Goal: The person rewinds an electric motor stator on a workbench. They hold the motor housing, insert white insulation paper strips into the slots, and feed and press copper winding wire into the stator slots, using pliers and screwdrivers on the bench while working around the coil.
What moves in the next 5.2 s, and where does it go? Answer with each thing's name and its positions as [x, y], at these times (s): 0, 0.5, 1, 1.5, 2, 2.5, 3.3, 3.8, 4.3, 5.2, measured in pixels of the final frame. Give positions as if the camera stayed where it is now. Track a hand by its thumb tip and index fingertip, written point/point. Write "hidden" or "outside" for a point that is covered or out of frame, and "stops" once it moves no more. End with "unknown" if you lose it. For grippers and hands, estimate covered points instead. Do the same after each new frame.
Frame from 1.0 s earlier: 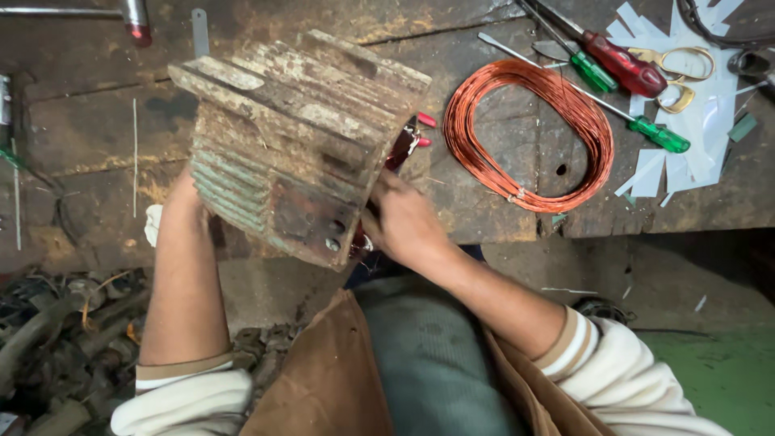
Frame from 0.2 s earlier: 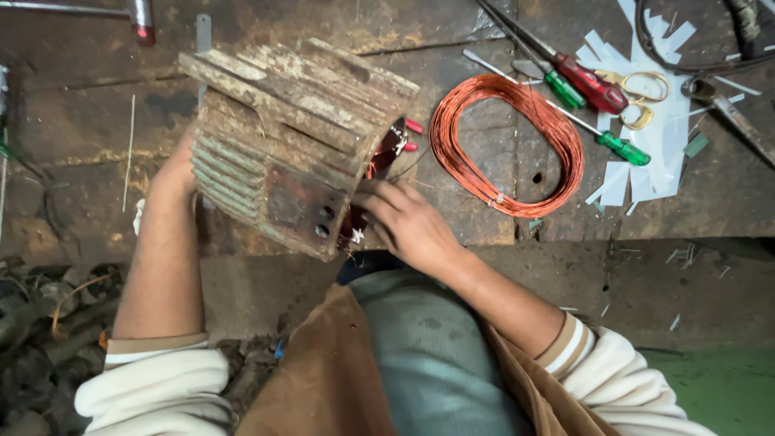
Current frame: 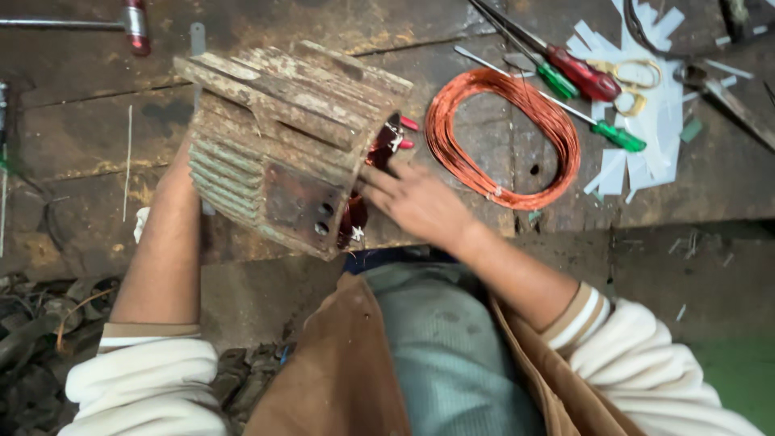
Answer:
rusty finned motor stator housing: [292, 150] [277, 148] [258, 137] [252, 135] [245, 131] [250, 136] [267, 145] [277, 149] [278, 169] [311, 142]
left hand: [239, 109]/[253, 97] [244, 107]/[255, 99] [234, 102]/[245, 96] [226, 100]/[236, 95] [215, 99]/[224, 96] [218, 96]/[227, 95] [242, 77]/[249, 78] [172, 152]/[202, 137] [180, 85]/[220, 93] [193, 95]/[215, 103]
right hand: [387, 207]/[364, 186] [354, 206]/[354, 184] [346, 179]/[358, 165] [343, 184]/[348, 168] [352, 190]/[355, 170] [357, 187]/[356, 168] [371, 177]/[381, 155] [376, 133]/[386, 94] [353, 231]/[387, 192] [613, 150]/[641, 120]

